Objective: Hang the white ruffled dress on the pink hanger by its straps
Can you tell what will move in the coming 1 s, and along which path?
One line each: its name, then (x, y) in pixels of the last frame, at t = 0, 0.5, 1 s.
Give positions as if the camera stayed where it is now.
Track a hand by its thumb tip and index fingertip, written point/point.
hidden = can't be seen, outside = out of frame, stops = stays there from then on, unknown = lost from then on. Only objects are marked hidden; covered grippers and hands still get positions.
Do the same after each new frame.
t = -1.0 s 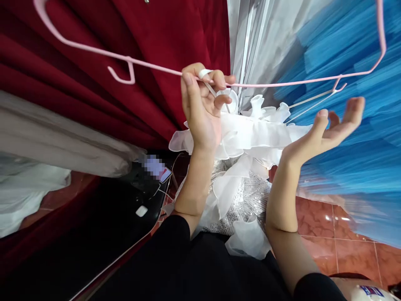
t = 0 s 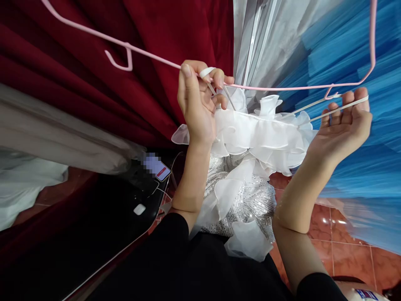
pink hanger: (216, 81) (228, 83) (232, 87)
left hand: (182, 60)/(206, 77) (188, 60)/(207, 76) (196, 66)/(215, 82)
right hand: (360, 110)/(365, 88) (357, 118)/(354, 106) (270, 88)/(263, 90)

